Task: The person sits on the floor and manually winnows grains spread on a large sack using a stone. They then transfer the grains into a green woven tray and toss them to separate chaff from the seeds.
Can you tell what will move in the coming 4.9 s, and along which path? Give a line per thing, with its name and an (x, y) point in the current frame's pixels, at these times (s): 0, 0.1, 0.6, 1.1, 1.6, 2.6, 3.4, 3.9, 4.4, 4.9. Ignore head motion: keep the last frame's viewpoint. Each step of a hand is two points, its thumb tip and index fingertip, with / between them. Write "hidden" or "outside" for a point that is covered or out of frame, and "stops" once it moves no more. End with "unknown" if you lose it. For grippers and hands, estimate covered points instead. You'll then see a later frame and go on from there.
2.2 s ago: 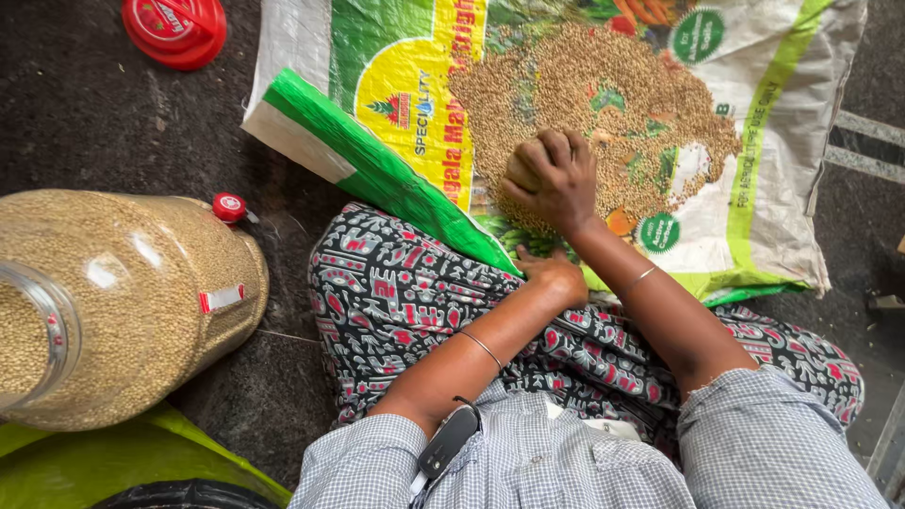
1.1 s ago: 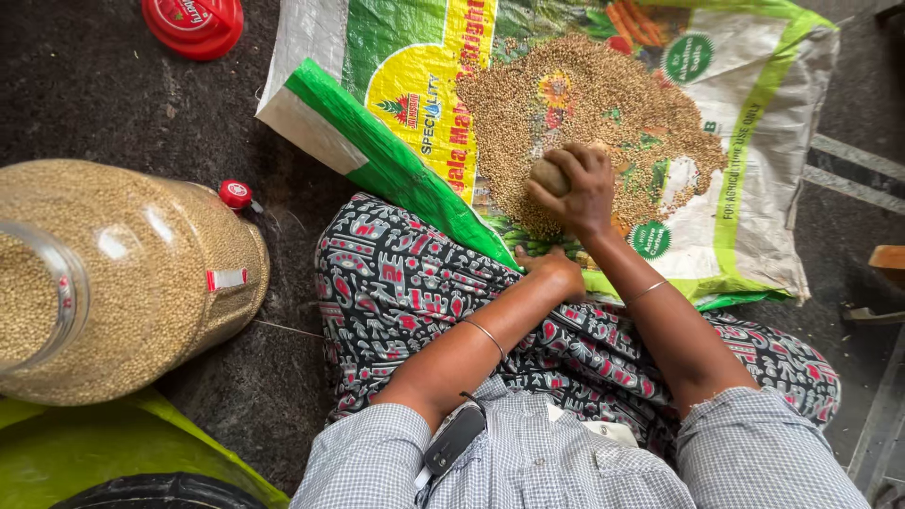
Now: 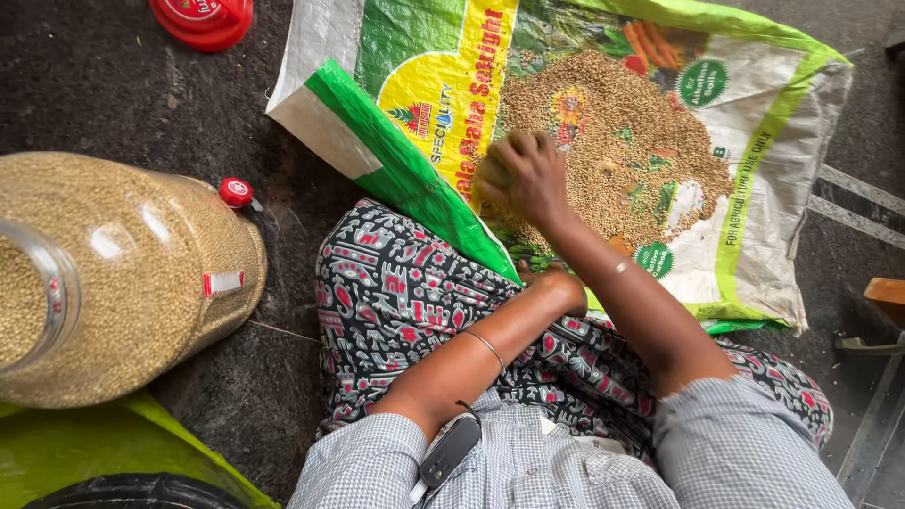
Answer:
rounded grey-brown stone: (503, 173) (519, 197) (548, 75) (528, 134) (579, 204) (580, 169) (696, 120) (654, 134) (606, 217) (635, 114)
printed green and white sack: (566, 144) (565, 145) (570, 134) (575, 133) (572, 151) (573, 140) (588, 127) (592, 125) (581, 139) (591, 123)
right hand: (480, 183)/(494, 151) (494, 211)/(509, 177) (525, 69)/(546, 54) (505, 140)/(524, 113) (553, 211)/(574, 186) (560, 161)/(582, 145) (680, 103)/(707, 100) (643, 122)/(672, 106) (581, 211)/(606, 194) (612, 109)/(640, 95)

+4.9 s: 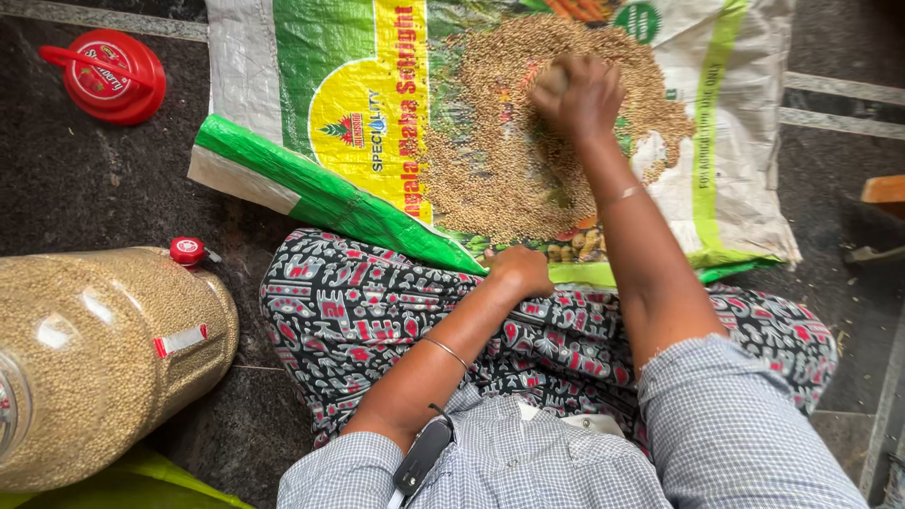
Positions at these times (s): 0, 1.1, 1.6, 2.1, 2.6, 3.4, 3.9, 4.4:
rounded grey-brown stone: (557, 88) (624, 209) (712, 124) (601, 156) (626, 104) (562, 147) (565, 175) (571, 164)
printed green and white sack: (501, 113) (521, 143) (527, 119) (524, 126) (531, 114) (505, 128) (515, 135) (493, 132)
left hand: (544, 290)/(534, 277) (539, 292)/(528, 279) (540, 278)/(529, 269) (544, 276)/(529, 267) (544, 273)/(531, 268) (544, 270)/(531, 267) (523, 187)/(514, 182) (488, 1)/outside
right hand: (532, 88)/(557, 67) (610, 192)/(636, 179) (698, 96)/(731, 95) (579, 151)/(607, 129) (610, 87)/(640, 74) (545, 145)/(564, 126) (539, 178)/(564, 156) (544, 166)/(571, 144)

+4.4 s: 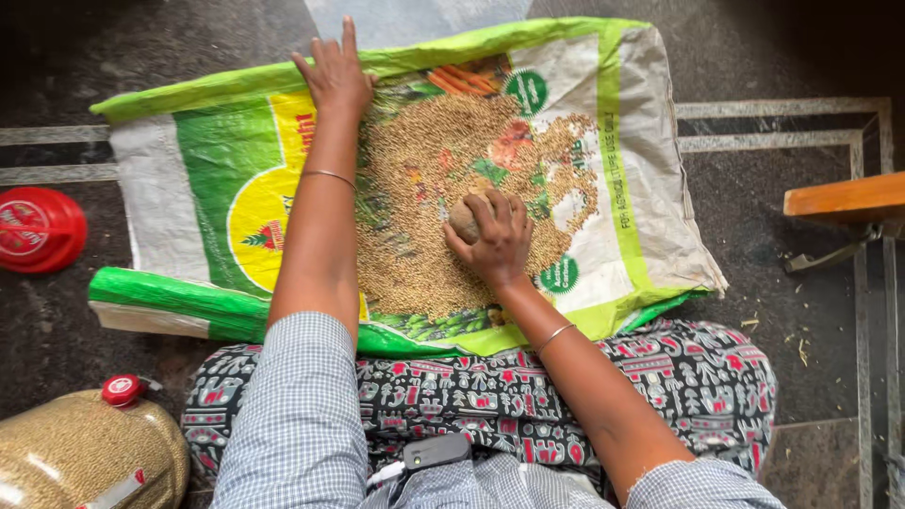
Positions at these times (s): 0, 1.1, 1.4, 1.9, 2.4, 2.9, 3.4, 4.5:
rounded grey-brown stone: (472, 218) (475, 219) (488, 209) (416, 179) (424, 237) (421, 168) (371, 248) (384, 185)
printed green and white sack: (403, 195) (417, 220) (399, 215) (392, 203) (383, 203) (392, 198) (399, 201) (382, 206)
left hand: (372, 75)/(345, 25) (450, 330)/(444, 323) (438, 310)/(440, 305) (445, 319)/(442, 313) (447, 322)/(441, 311) (450, 323)/(446, 315) (456, 324)/(443, 311) (455, 344)/(451, 330)
right hand: (448, 225)/(467, 199) (451, 224)/(474, 200) (468, 197)/(487, 177) (400, 184)/(409, 161) (402, 245)/(413, 216) (394, 162)/(421, 150) (356, 262)/(357, 234) (361, 174)/(373, 153)

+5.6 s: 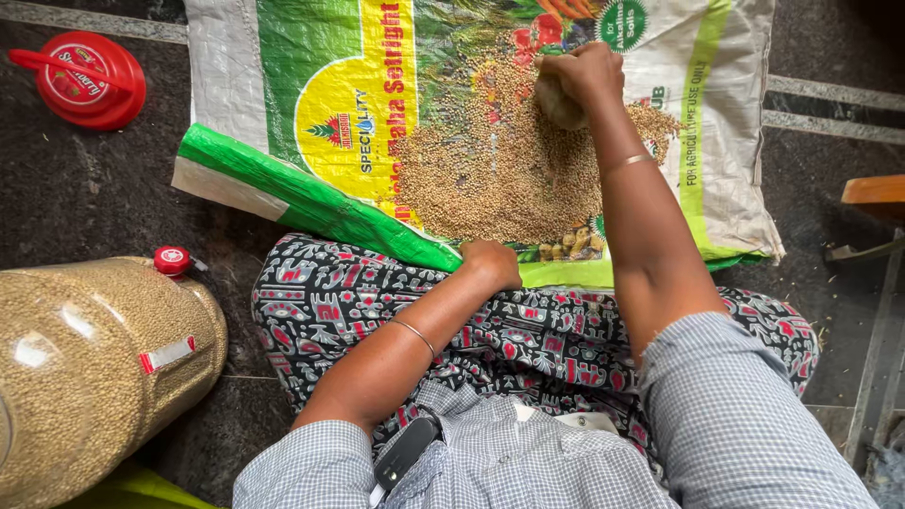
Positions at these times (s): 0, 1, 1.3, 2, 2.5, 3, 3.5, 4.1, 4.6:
rounded grey-brown stone: (563, 96) (547, 127) (558, 198) (651, 114) (606, 154) (633, 112) (572, 159) (565, 100) (540, 128)
printed green and white sack: (481, 113) (481, 118) (479, 118) (488, 120) (489, 114) (500, 114) (494, 110) (489, 116) (485, 116)
right hand: (542, 63)/(566, 66) (534, 117)/(552, 111) (536, 195)/(558, 171) (647, 79)/(669, 78) (599, 145)/(612, 133) (637, 75)/(659, 80) (552, 159)/(577, 136) (548, 71)/(587, 61) (526, 114)/(549, 94)

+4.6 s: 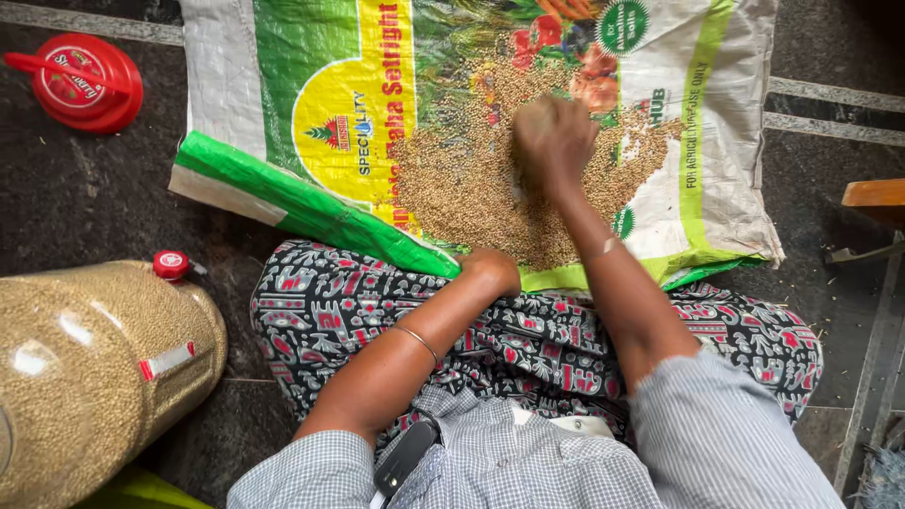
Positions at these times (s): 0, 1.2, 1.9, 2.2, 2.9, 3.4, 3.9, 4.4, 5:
rounded grey-brown stone: (537, 133) (537, 29) (557, 168) (640, 173) (818, 271) (786, 290) (776, 281) hidden hidden
printed green and white sack: (481, 119) (490, 111) (491, 96) (520, 102) (496, 118) (498, 101) (489, 92) (526, 101) (534, 73)
left hand: (511, 288)/(501, 275) (511, 289)/(502, 278) (504, 267)/(502, 253) (517, 269)/(512, 266) (492, 300)/(496, 287) (480, 268)/(485, 260) (473, 224)/(484, 211) (239, 395)/(254, 364) (178, 458)/(189, 413)
right hand: (523, 118)/(547, 98) (516, 26)/(540, 3) (533, 188)/(567, 158) (694, 182)/(697, 158) outside/(899, 287) (838, 299)/(837, 292) (778, 270)/(795, 269) (785, 204)/(815, 178) (501, 188)/(492, 160)

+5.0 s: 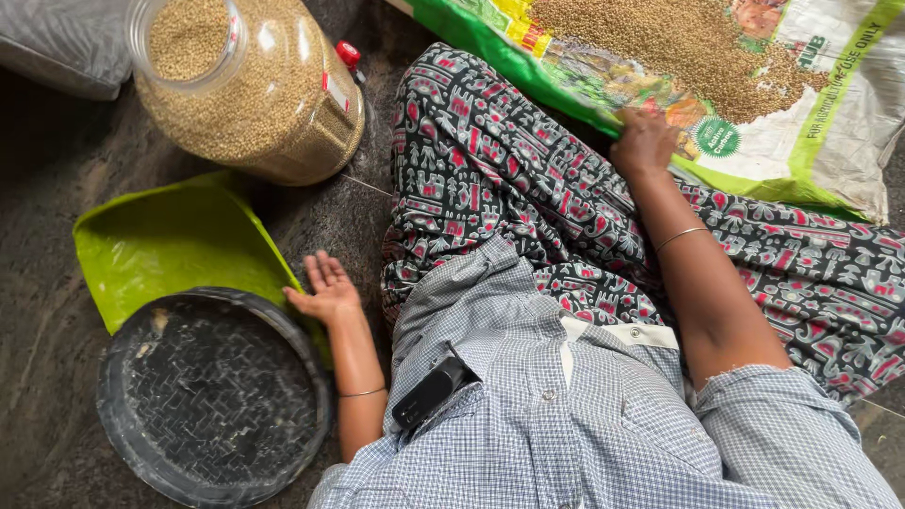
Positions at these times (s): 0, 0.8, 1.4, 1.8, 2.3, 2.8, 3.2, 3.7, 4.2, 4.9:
printed green and white sack: (665, 64) (677, 53) (714, 12) outside outside outside (660, 32) (644, 62) (653, 62) (702, 42)
green woven winnowing tray: (181, 262) (113, 195) (614, 242) (785, 258) (694, 139) (751, 82) stops
left hand: (285, 296)/(301, 275) (171, 286)/(166, 255) (385, 203)/(395, 195) (526, 103)/(529, 118) (563, 51)/(552, 59) outside outside outside outside outside
right hand: (619, 144)/(618, 117) (642, 153)/(651, 129) (694, 123)/(703, 117) (713, 72)/(723, 70) (698, 85)/(695, 64) (654, 133)/(648, 101) (645, 151)/(624, 142) (839, 77)/(855, 79) (874, 116)/(897, 148) outside

